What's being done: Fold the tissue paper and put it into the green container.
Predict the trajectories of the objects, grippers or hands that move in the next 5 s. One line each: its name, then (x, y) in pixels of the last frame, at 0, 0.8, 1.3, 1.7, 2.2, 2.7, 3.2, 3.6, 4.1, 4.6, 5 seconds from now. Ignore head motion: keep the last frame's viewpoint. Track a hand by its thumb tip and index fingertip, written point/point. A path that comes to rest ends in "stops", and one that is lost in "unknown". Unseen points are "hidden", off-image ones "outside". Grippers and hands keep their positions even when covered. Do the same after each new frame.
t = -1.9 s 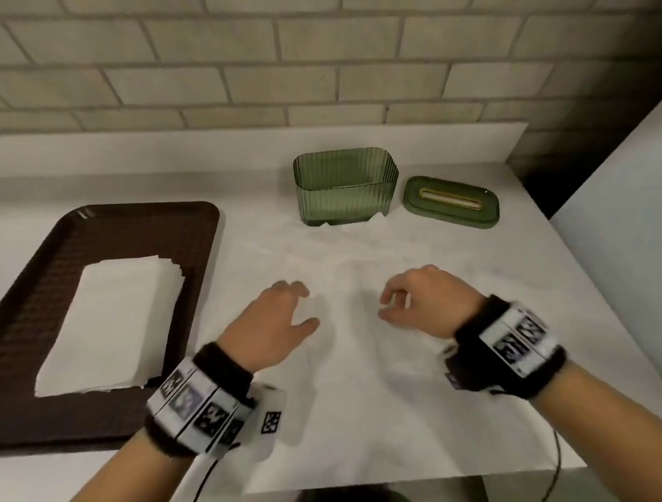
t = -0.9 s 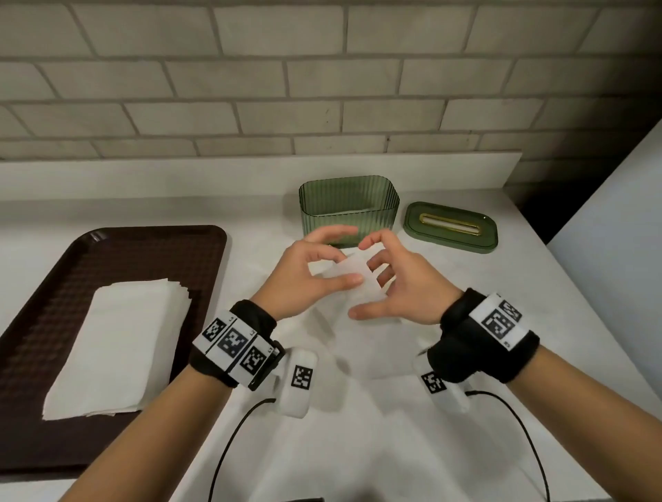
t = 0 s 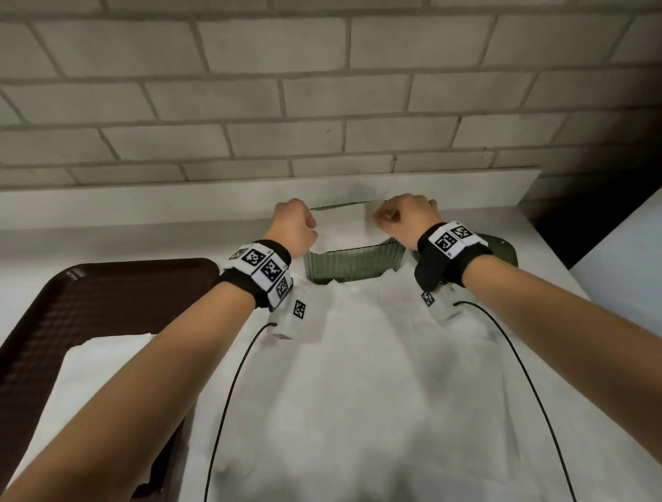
white tissue sheet: (346, 226) (354, 243) (354, 243) (354, 243) hidden hidden hidden hidden hidden hidden hidden
white tissue sheet: hidden hidden (345, 326) (356, 322) (354, 209) (353, 226) (357, 237) (345, 240) (330, 240) hidden hidden
white tissue sheet: hidden hidden hidden hidden hidden hidden hidden hidden (363, 327) (358, 224) (360, 224)
left hand: (312, 227)/(312, 225) (305, 234)/(305, 221) (315, 317)/(311, 299) (324, 345)/(296, 307) (313, 385)/(287, 369) (334, 345)/(310, 344) (345, 326)/(330, 299) (344, 325)/(336, 302) (337, 302)/(343, 301) (322, 247)/(296, 230) (322, 223)/(324, 219)
right hand: (380, 216)/(381, 222) (406, 233)/(401, 233) (363, 352)/(377, 310) (374, 312)/(375, 302) (376, 190)/(393, 192) (369, 210)/(386, 206) (386, 220)/(381, 209) (364, 235)/(377, 239) (348, 274)/(343, 261) (383, 205)/(398, 194) (383, 212)/(389, 212)

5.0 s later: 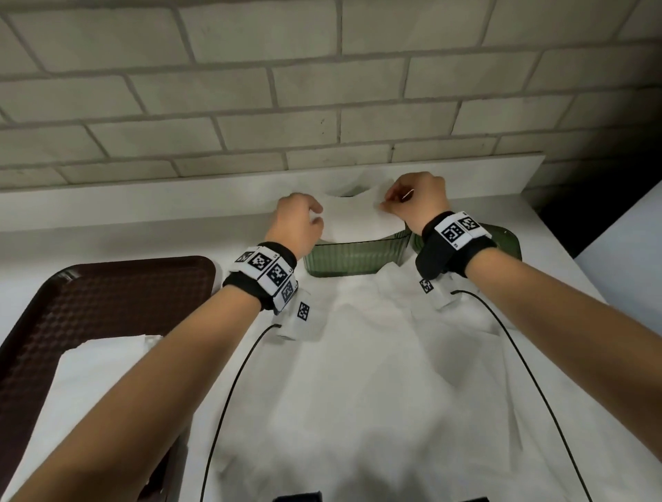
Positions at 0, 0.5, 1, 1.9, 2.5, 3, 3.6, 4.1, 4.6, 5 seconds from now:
white tissue sheet: (357, 217) (354, 233) (347, 237) (347, 237) hidden hidden hidden hidden hidden hidden
white tissue sheet: hidden (355, 361) (355, 361) (367, 305) (357, 265) (352, 218) (344, 238) (344, 238) (344, 238) hidden
white tissue sheet: hidden hidden hidden hidden hidden hidden (357, 366) (349, 357) (344, 319) (337, 250)
left hand: (317, 217)/(319, 213) (331, 228)/(321, 235) (340, 381)/(313, 334) (310, 278)/(321, 285) (299, 251)/(314, 247) (318, 226)/(314, 217) (316, 253)/(313, 256) (333, 346)/(311, 316) (335, 313)/(338, 311) (304, 257)/(295, 243)
right hand: (381, 205)/(387, 204) (371, 216)/(380, 222) (382, 365)/(380, 318) (406, 265)/(402, 258) (397, 242)/(391, 234) (392, 214)/(384, 203) (352, 277)/(341, 279) (341, 325)/(322, 310) (338, 308)/(335, 283) (367, 219)/(374, 217)

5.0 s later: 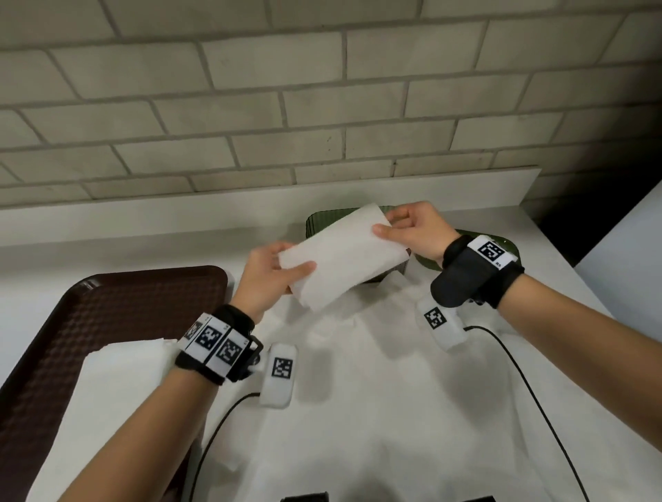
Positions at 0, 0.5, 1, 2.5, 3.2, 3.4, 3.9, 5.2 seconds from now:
white tissue sheet: (343, 257) (347, 228) (351, 229) (354, 240) (380, 233) hidden hidden hidden
white tissue sheet: hidden hidden hidden (248, 290) (318, 212) (343, 210) (356, 225) (354, 238)
left hand: (312, 264)/(304, 251) (320, 217)/(322, 208) (324, 258)/(310, 201) (238, 319)/(250, 292) (315, 224)/(319, 213) (319, 217)/(322, 209) (323, 231)/(327, 226) (357, 237)/(329, 268)
right hand: (371, 228)/(378, 227) (372, 208)/(372, 201) (385, 196)/(390, 182) (366, 214)/(374, 215) (357, 173)/(342, 193) (371, 223)/(366, 192) (384, 220)/(379, 220) (356, 231)/(383, 264)

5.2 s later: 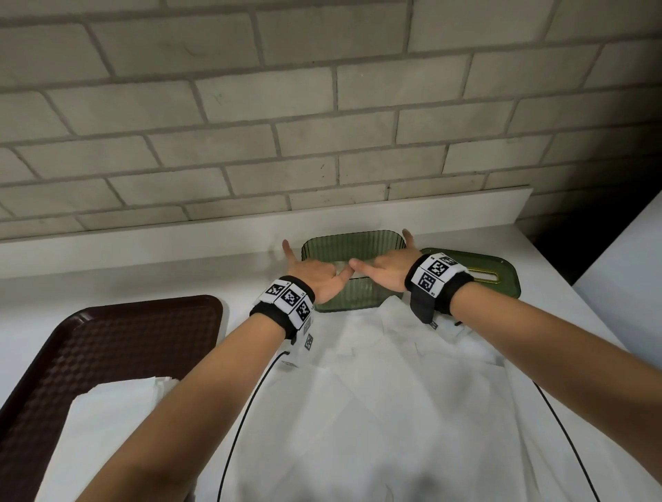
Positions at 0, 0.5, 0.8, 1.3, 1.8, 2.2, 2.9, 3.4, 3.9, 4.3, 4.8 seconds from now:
white tissue sheet: (350, 269) (340, 297) (340, 297) (340, 297) (340, 297) (340, 297) hidden hidden hidden hidden hidden
white tissue sheet: hidden hidden (336, 438) (333, 444) (346, 355) (353, 353) (351, 264) (349, 270) (349, 270) (349, 270) hidden
white tissue sheet: hidden hidden hidden hidden hidden hidden hidden hidden (389, 386) (403, 364) (349, 337)
left hand: (353, 264)/(326, 295) (322, 329)/(328, 326) (312, 470)/(316, 411) (304, 443)/(282, 393) (307, 379)/(311, 357) (291, 323)/(311, 331) (327, 264)/(322, 255) (279, 351)/(304, 336) (302, 358)/(307, 325) (302, 348)/(308, 337) (319, 313)/(327, 292)
right hand: (352, 259)/(380, 289) (376, 318)/(378, 324) (354, 413)/(353, 380) (347, 417)/(337, 390) (398, 349)/(387, 330) (391, 318)/(385, 323) (377, 253)/(371, 253) (384, 317)/(383, 322) (405, 365)/(414, 355) (416, 326)/(432, 324) (387, 302)/(396, 303)

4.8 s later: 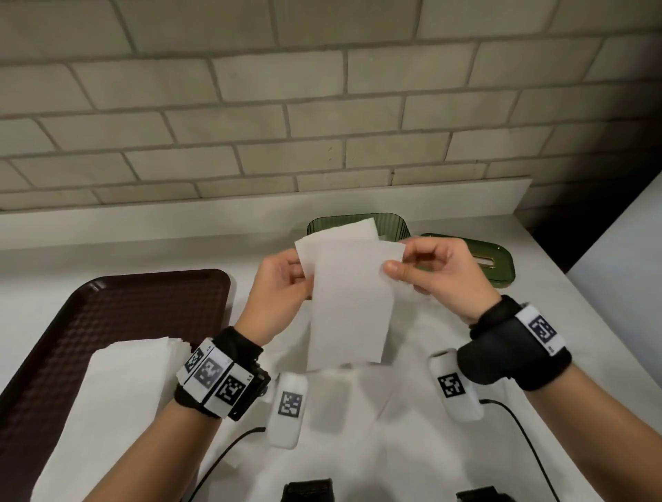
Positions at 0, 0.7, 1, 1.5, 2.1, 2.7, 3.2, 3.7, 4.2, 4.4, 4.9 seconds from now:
white tissue sheet: (352, 300) (355, 292) (340, 277) (352, 214) (356, 232) (353, 237) (353, 256) stops
white tissue sheet: hidden hidden hidden hidden hidden hidden hidden (314, 366) (297, 347) (305, 339) (338, 304)
white tissue sheet: hidden hidden hidden hidden hidden hidden hidden (375, 361) (377, 347) (381, 346) (388, 333)
left hand: (324, 280)/(332, 260) (335, 259)/(344, 246) (310, 249)/(316, 237) (305, 231)/(314, 219) (333, 240)/(328, 232) (349, 241)/(329, 275) (317, 371)/(286, 352) (312, 366)/(287, 373) (285, 345)/(269, 302) (284, 339)/(300, 311) (305, 280)/(353, 293)
right hand: (388, 267)/(396, 270) (377, 258)/(385, 257) (360, 297)/(373, 253) (389, 199)/(400, 180) (381, 232)/(383, 211) (358, 227)/(391, 267) (375, 352)/(377, 324) (378, 346)/(380, 339) (387, 327)/(397, 319) (398, 318)/(403, 308) (402, 289)/(390, 243)

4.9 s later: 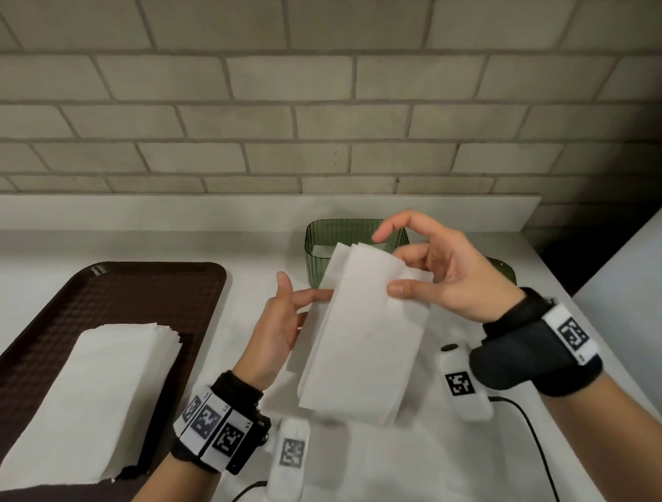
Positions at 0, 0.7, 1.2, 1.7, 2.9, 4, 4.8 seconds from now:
white tissue sheet: (323, 300) (349, 282) (351, 228) (354, 249) (350, 255) stops
white tissue sheet: (367, 331) (348, 281) (351, 228) (354, 248) (350, 255) stops
white tissue sheet: hidden hidden hidden hidden (384, 367) (378, 350) (366, 317)
white tissue sheet: hidden hidden hidden hidden hidden (537, 429) (400, 360)
left hand: (288, 271)/(340, 292) (331, 298)/(321, 245) (316, 232)/(323, 222) (328, 241)/(320, 250) (393, 371)/(388, 356) (361, 342)/(343, 283) (361, 296)/(391, 317)
right hand: (386, 288)/(378, 240) (377, 250)/(388, 221) (398, 226)/(378, 224) (379, 238)/(384, 247) (450, 356)/(452, 352) (531, 440)/(534, 435) (388, 307)/(382, 269)

